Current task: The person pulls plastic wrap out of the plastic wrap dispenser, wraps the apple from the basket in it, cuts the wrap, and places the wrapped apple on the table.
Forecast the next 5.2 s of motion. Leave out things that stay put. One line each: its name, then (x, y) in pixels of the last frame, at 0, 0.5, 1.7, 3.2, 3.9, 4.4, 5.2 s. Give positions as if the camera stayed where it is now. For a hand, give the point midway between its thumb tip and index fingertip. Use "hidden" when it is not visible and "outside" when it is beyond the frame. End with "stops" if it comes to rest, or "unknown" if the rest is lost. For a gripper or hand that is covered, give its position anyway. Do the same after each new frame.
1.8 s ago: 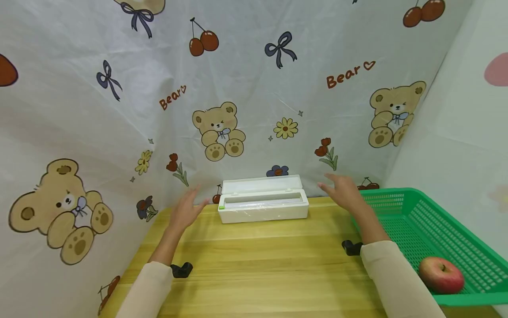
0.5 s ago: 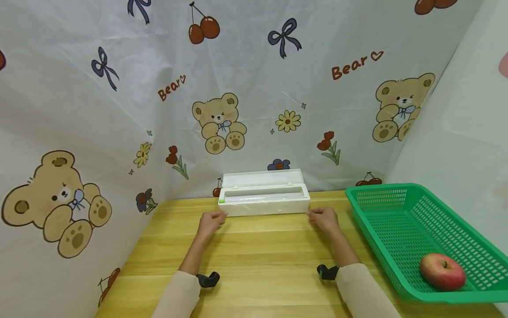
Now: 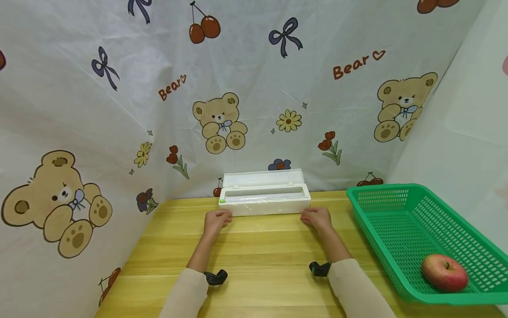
clear plastic wrap sheet: (265, 208) (265, 207) (268, 207) (268, 199) (268, 197) (268, 196) (267, 191)
left hand: (234, 213) (237, 212) (240, 210) (235, 199) (234, 197) (233, 196) (232, 188)
right hand: (306, 212) (303, 210) (303, 207) (307, 195) (308, 193) (308, 193) (310, 184)

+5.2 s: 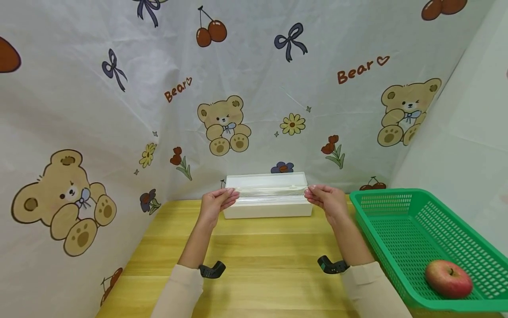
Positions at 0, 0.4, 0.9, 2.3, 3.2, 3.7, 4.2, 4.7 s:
clear plastic wrap sheet: (271, 193) (271, 192) (271, 190) (270, 185) (271, 190) (272, 196) (272, 204) (274, 218)
left hand: (236, 190) (236, 187) (234, 184) (230, 176) (228, 185) (227, 193) (226, 206) (228, 229)
right hand: (313, 187) (313, 183) (314, 180) (317, 172) (323, 181) (327, 192) (332, 207) (335, 228)

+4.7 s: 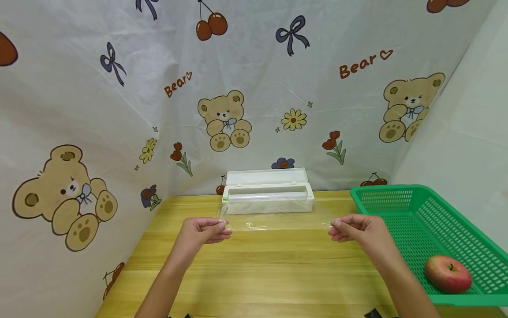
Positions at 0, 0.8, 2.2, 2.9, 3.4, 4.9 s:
clear plastic wrap sheet: (275, 215) (274, 231) (275, 241) stops
left hand: (229, 225) (234, 253) (236, 281) (230, 268) (232, 256) (234, 264)
right hand: (336, 225) (331, 257) (331, 284) (332, 284) (331, 267) (420, 231)

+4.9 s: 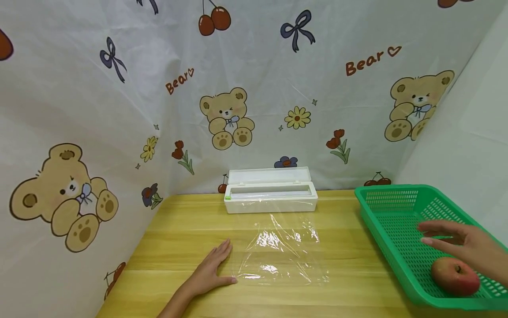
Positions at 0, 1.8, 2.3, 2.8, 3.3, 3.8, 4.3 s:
red apple: (455, 276) hidden hidden (454, 262) (458, 255) (455, 250) (446, 243)

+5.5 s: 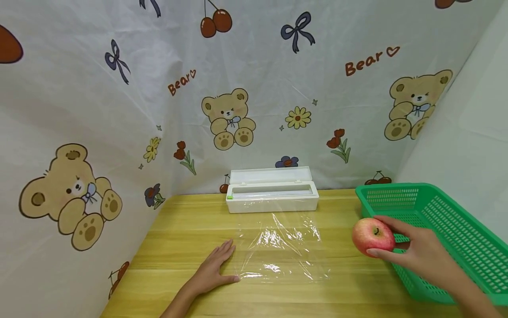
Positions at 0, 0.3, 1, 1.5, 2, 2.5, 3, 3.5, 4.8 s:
red apple: (374, 238) (357, 237) (321, 237) (303, 231) (287, 228) (278, 227) (275, 227) stops
right hand: (377, 236) (360, 236) (324, 235) (304, 230) (287, 227) (279, 227) (276, 226) (275, 228) (294, 237)

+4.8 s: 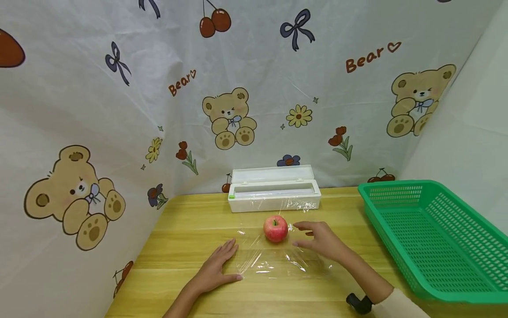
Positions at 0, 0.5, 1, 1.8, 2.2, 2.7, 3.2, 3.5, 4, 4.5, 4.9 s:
clear plastic wrap sheet: (279, 243) (279, 243) (279, 243) (280, 241) (280, 236) (280, 230) (279, 227) stops
left hand: (242, 262) (243, 262) (245, 268) (246, 266) (245, 260) (243, 247) (242, 236) (243, 231) (244, 227) stops
right hand: (297, 235) (322, 260) (325, 269) (327, 273) (328, 266) (329, 251) (327, 239) (325, 233) (320, 225) (317, 221) (317, 219)

